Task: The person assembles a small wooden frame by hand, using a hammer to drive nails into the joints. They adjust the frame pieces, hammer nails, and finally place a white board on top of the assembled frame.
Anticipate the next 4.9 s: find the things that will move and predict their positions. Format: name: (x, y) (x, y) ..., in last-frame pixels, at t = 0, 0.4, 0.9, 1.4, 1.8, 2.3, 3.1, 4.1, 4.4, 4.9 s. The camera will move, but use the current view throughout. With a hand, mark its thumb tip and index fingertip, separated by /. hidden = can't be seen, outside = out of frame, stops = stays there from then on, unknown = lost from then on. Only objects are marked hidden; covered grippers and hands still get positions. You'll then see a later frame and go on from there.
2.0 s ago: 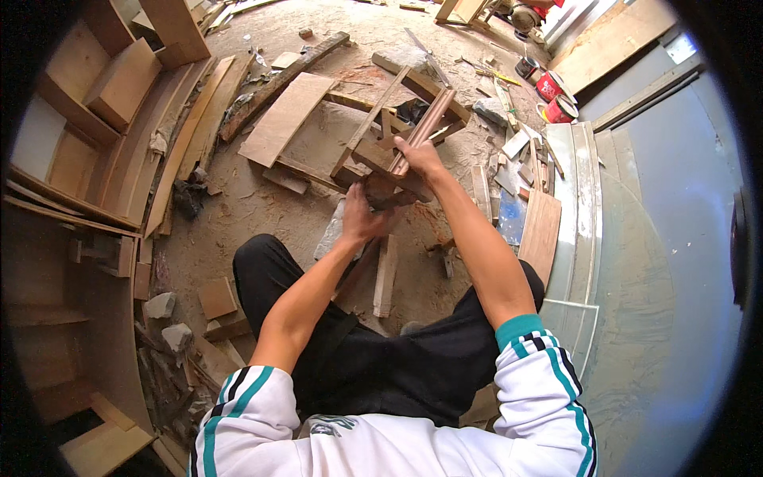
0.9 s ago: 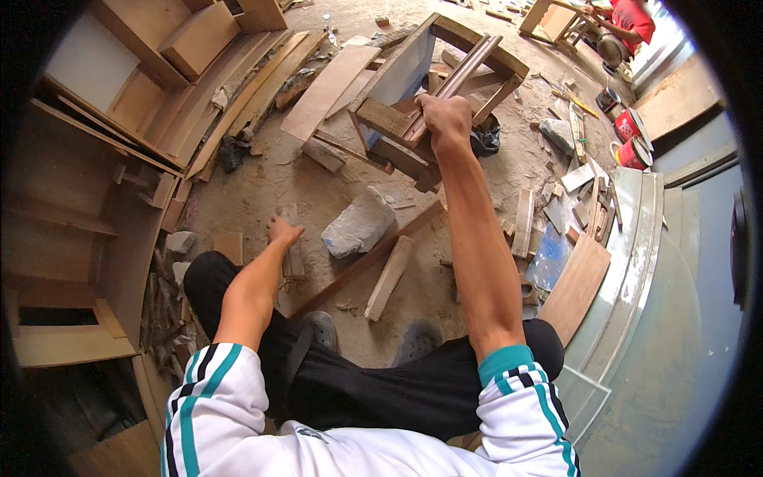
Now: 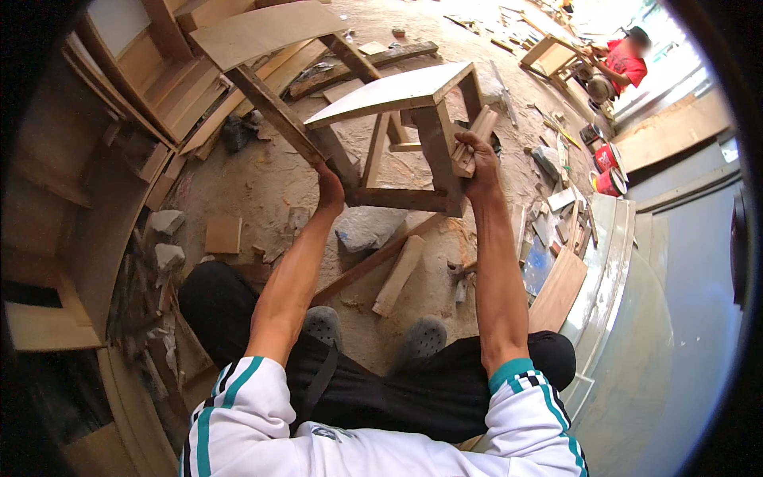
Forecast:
small wooden chair with white seat: (370, 119) (376, 124) (379, 125) (369, 122) (346, 127) (314, 132) (314, 139) (316, 139) (316, 137) (326, 140)
left hand: (312, 152)/(314, 152) (318, 161)/(327, 172) (294, 161)/(321, 159) (298, 131)/(306, 140) (288, 149)/(296, 169) (260, 132)/(259, 139) (305, 134)/(267, 119) (280, 137)/(251, 128) (291, 149)/(271, 172) (313, 154)/(303, 171)
right hand: (464, 132)/(456, 134) (461, 150)/(452, 156) (457, 158)/(450, 169) (432, 150)/(423, 162) (406, 146)/(404, 157) (368, 159)/(369, 167) (353, 109)/(377, 97) (388, 165)/(407, 156) (398, 207)/(408, 205) (404, 142)/(411, 150)

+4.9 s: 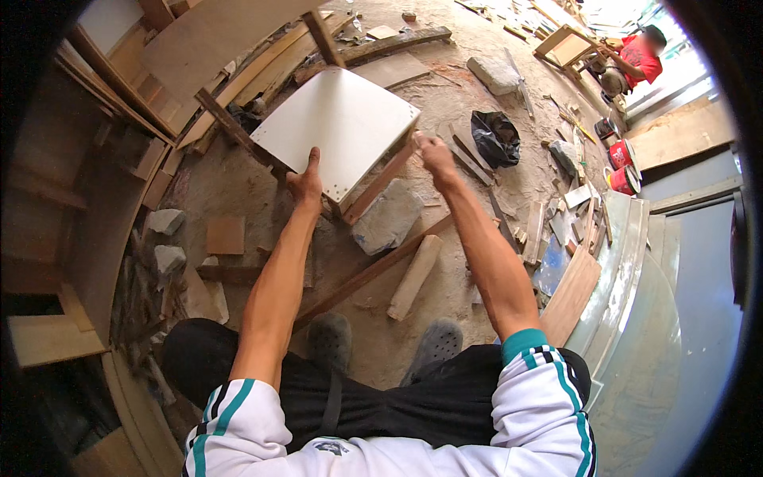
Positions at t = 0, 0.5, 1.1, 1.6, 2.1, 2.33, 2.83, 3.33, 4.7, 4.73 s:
small wooden chair with white seat: (328, 131) (344, 136) (345, 140) (341, 137) (370, 132) (382, 131) (374, 132) (378, 135) (368, 132) (367, 134)
left hand: (314, 147)/(303, 164) (304, 144)/(299, 161) (304, 148)/(278, 157) (310, 163)/(292, 176) (323, 154)/(313, 163) (363, 134)/(341, 105) (380, 148)/(365, 124) (378, 142)/(363, 121) (386, 164)/(389, 165) (384, 165)/(389, 167)
right hand: (413, 133)/(420, 140) (405, 123)/(421, 139) (406, 123)/(416, 140) (410, 124)/(413, 139) (431, 145)/(434, 164) (419, 133)/(441, 116) (389, 155)/(396, 134) (389, 146)/(397, 126) (435, 205)/(430, 205) (436, 204)/(431, 205)

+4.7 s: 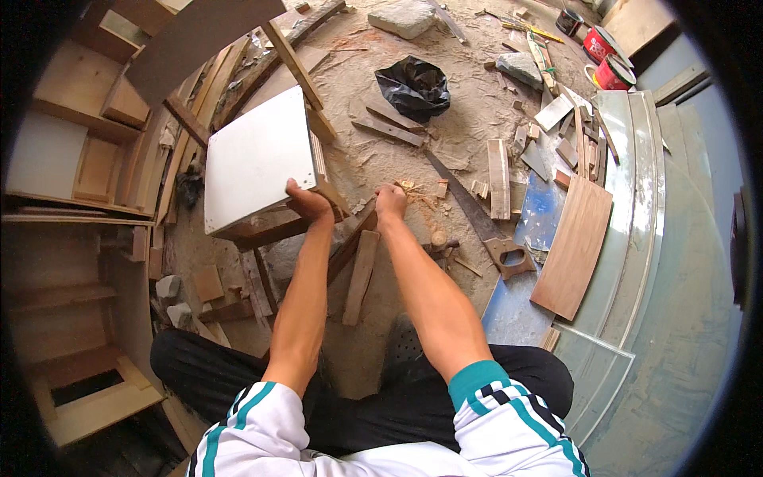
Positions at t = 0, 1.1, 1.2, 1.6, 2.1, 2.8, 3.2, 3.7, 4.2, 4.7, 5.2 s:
small wooden chair with white seat: (262, 157) (268, 149) (271, 150) (279, 140) (268, 146) (255, 147) (224, 147) (340, 106) (337, 111) (315, 116) (320, 117)
left hand: (288, 179)/(303, 174) (187, 130)/(215, 142) (189, 132)/(222, 145) (205, 125)/(224, 138) (199, 179)/(221, 172) (197, 173)/(215, 166) (158, 177)/(183, 164) (287, 174)/(285, 160) (296, 160)/(305, 141) (243, 195)/(227, 185) (276, 244)/(252, 245)
right hand: (382, 185)/(380, 187) (317, 118)/(338, 135) (319, 120)/(341, 135) (318, 110)/(344, 132) (304, 99)/(328, 126) (295, 117)/(334, 134) (259, 96)/(298, 110) (398, 80)/(426, 105) (393, 89)/(417, 110) (364, 91)/(397, 113) (363, 83)/(403, 95)

